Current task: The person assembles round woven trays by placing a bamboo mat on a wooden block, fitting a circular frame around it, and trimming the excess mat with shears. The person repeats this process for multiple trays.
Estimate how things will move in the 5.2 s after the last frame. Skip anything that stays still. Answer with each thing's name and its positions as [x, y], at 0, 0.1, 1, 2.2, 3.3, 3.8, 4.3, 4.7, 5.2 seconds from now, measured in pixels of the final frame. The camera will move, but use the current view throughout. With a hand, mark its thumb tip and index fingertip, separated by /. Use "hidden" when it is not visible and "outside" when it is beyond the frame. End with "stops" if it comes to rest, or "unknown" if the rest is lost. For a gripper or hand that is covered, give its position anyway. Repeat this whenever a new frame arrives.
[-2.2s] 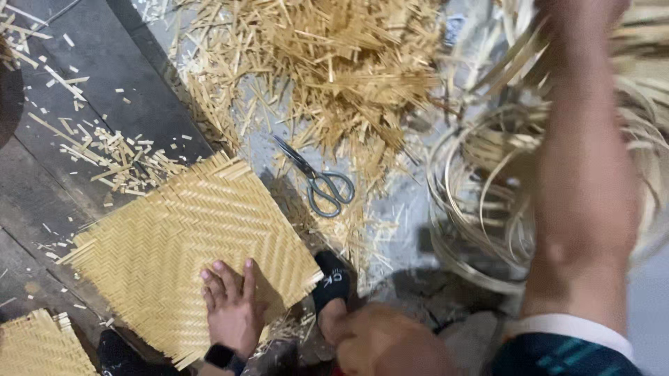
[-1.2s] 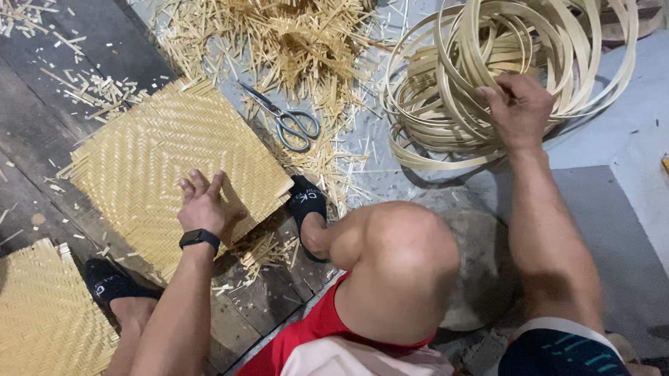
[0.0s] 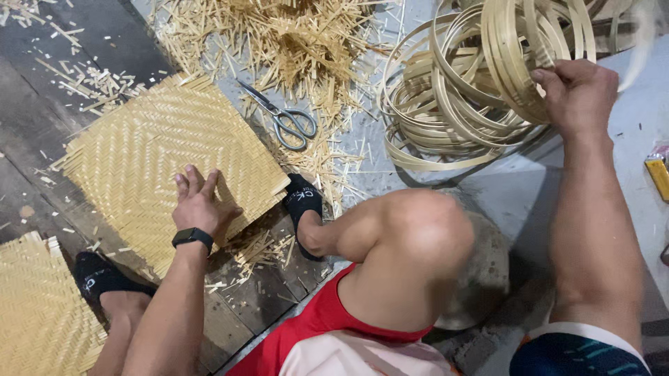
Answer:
woven bamboo mat: [172, 167] [172, 167] [172, 167] [172, 167] [172, 167] [172, 167] [201, 185] [203, 187] [205, 200]
thin bamboo hoop: hidden hidden [187, 147] [208, 175] [210, 179] [204, 179] [198, 180] [203, 186] [205, 200]
bunch of bamboo hoops: [533, 52] [523, 47] [463, 99] stops
left hand: [241, 212]/[215, 171] [242, 206]/[211, 167] [57, 182]/[91, 189] [140, 213]/[127, 211] [148, 216]/[141, 221] unknown
right hand: [542, 80]/[544, 73] [524, 77]/[528, 66] [236, 31]/[241, 63] [263, 132]/[258, 124] [259, 134]/[258, 127] [246, 228]/[201, 211] [180, 127]/[168, 113] [191, 102]/[204, 107] [197, 112]/[218, 132]

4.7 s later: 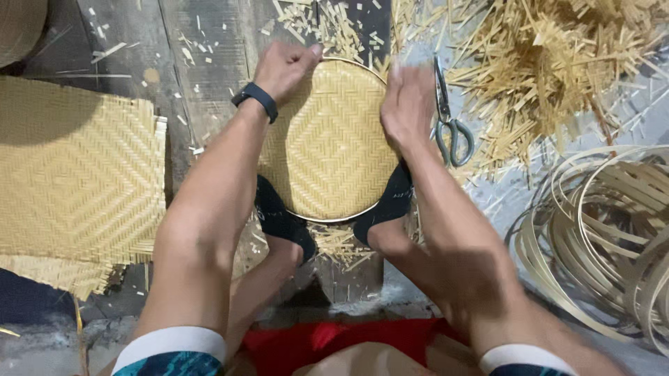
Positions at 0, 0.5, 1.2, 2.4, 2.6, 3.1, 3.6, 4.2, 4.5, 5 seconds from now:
woven bamboo mat: [332, 141] [325, 152] [328, 129] [337, 113] [351, 141] [339, 149] [341, 159] [337, 142] [333, 139] [334, 145]
thin bamboo hoop: [332, 140] [320, 147] [323, 121] [332, 102] [348, 136] [337, 141] [339, 151] [333, 136] [330, 134] [331, 139]
round wooden block: hidden hidden hidden [332, 104] [347, 120] [334, 136] [339, 149] [333, 136] stops
metal shears: [446, 119] [446, 119] [446, 119] [446, 119] [446, 119] [446, 119] [446, 119] [441, 126] [448, 162] [423, 144]
left hand: [322, 44]/[297, 70] [263, 77]/[260, 88] [255, 59]/[253, 76] [203, 88]/[237, 77] [194, 93]/[232, 85] [319, 149]/[272, 126] [316, 158]/[290, 117] [377, 166]/[345, 117] [383, 123]/[323, 111] [388, 138]/[333, 113]
right hand: [389, 58]/[388, 63] [381, 67]/[377, 92] [295, 200]/[287, 168] [455, 86]/[416, 88] [474, 94]/[437, 96] [359, 136]/[369, 92] [360, 151]/[368, 108] [434, 166]/[450, 146] [433, 178]/[450, 174] [423, 153]/[441, 147]

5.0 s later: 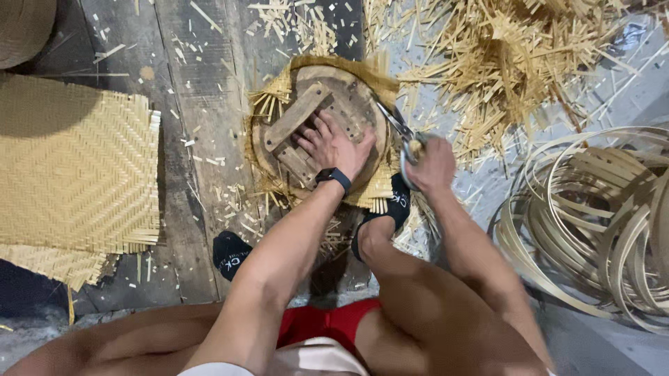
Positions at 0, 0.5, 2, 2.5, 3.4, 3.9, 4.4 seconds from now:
round wooden block: [319, 132] [321, 133] [325, 131] [326, 130] [323, 140] [317, 145] [316, 145]
metal shears: [405, 136] [398, 129] [406, 153] [406, 133] [396, 116] [379, 107] [377, 110]
ragged strip of woven bamboo: hidden hidden hidden hidden hidden [369, 105] [403, 80]
left hand: [372, 131]/[320, 110] [374, 149]/[329, 116] [373, 140]/[341, 111] [370, 145]/[342, 114] [346, 182]/[344, 139] [325, 192]/[341, 153] [365, 158]/[324, 114]
right hand: [406, 147]/[423, 141] [402, 145]/[423, 141] [403, 167]/[418, 174] [407, 153]/[430, 141] [406, 128]/[421, 116] [398, 120]/[413, 110] [393, 123]/[415, 134]

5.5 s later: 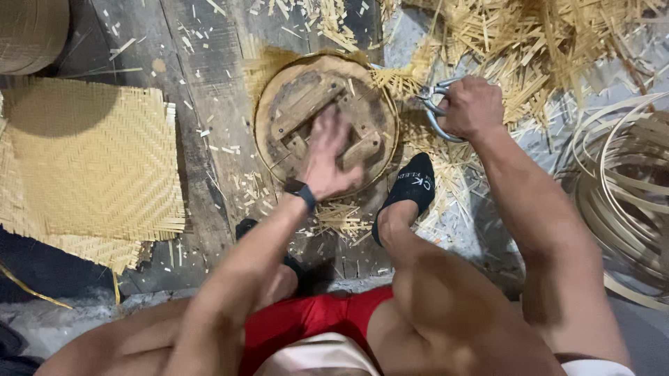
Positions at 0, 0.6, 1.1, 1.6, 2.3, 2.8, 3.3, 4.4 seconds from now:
woven bamboo mat: [326, 123] [328, 123] [330, 123] [332, 128] [326, 129] [325, 132] [322, 138] [320, 142]
thin bamboo hoop: [326, 123] [328, 123] [330, 123] [332, 128] [326, 129] [325, 132] [322, 138] [320, 142]
round wooden block: [326, 123] [328, 123] [330, 123] [332, 128] [326, 129] [325, 132] [322, 140] [322, 145]
metal shears: [423, 94] [400, 80] [390, 74] [392, 76] [418, 91] [471, 72] [459, 158] [422, 99]
ragged strip of woven bamboo: [408, 73] [417, 80] [416, 70] [415, 69] [446, 57] [433, 72] [399, 52] hidden
left hand: [363, 162]/[345, 109] [386, 151]/[345, 108] [374, 177]/[353, 120] [354, 190]/[355, 134] [351, 173]/[336, 117] [356, 137]/[331, 98] [346, 83]/[336, 58] [357, 72]/[344, 72]
right hand: [443, 102]/[457, 100] [433, 87]/[444, 75] [423, 65]/[436, 71] [420, 84]/[435, 83] [432, 103]/[448, 99] [458, 83]/[476, 85] [446, 168]/[452, 160] [386, 140]/[391, 137]

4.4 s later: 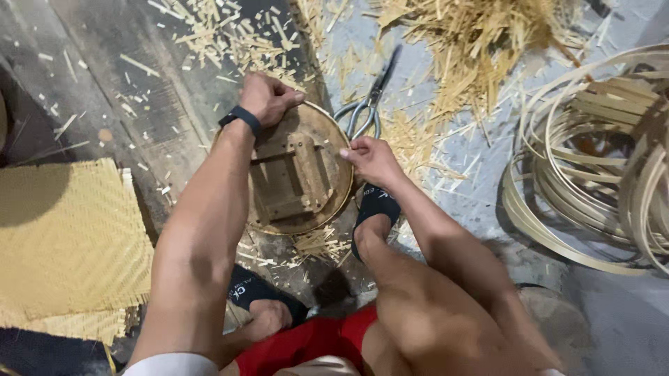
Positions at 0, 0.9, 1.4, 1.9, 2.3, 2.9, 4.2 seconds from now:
woven bamboo mat: [284, 167] [276, 180] [274, 189] [273, 193] [275, 191] [274, 168] [291, 127]
thin bamboo hoop: [284, 167] [276, 180] [274, 189] [273, 193] [275, 191] [274, 168] [291, 127]
round wooden block: [286, 169] [276, 181] [274, 191] [273, 194] [274, 193] [273, 170] [291, 128]
straw hand broom: hidden hidden outside [498, 12] outside [551, 58] [506, 69]
left hand: [303, 95]/[292, 96] [214, 151]/[211, 149] [215, 166]/[204, 157] [213, 174]/[205, 171] [211, 180]/[208, 175] [214, 163]/[207, 169] [304, 200]/[299, 200]
right hand: [348, 151]/[353, 147] [538, 31]/[548, 45] unknown

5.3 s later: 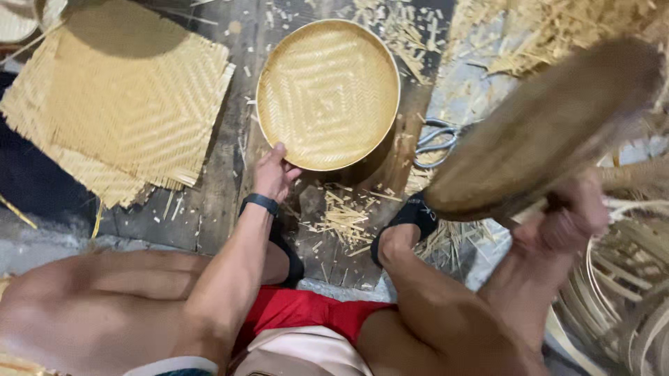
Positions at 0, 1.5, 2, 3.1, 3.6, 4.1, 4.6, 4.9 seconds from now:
woven bamboo mat: [328, 95] outside hidden hidden hidden hidden hidden hidden
thin bamboo hoop: [328, 95] outside hidden hidden hidden hidden hidden hidden
round wooden block: [544, 131] [507, 168] [398, 124] hidden hidden [344, 100] stops
woven bamboo mat: [134, 92] [134, 92] [134, 92] [363, 104] [366, 108] [407, 109] [370, 105] [383, 103]
left hand: [282, 145]/[292, 145] [275, 33]/[285, 37] [338, 103]/[341, 116] [343, 195]/[352, 163] [289, 110]/[280, 106] [339, 163]/[338, 154] [293, 109]/[283, 99] [307, 124]/[307, 124]
right hand: [561, 177]/[557, 185] [520, 198]/[514, 185] [468, 134]/[441, 115] [421, 137]/[426, 128] [358, 154]/[368, 116] [360, 159]/[367, 124] [354, 150]/[362, 114] [357, 153]/[365, 117]

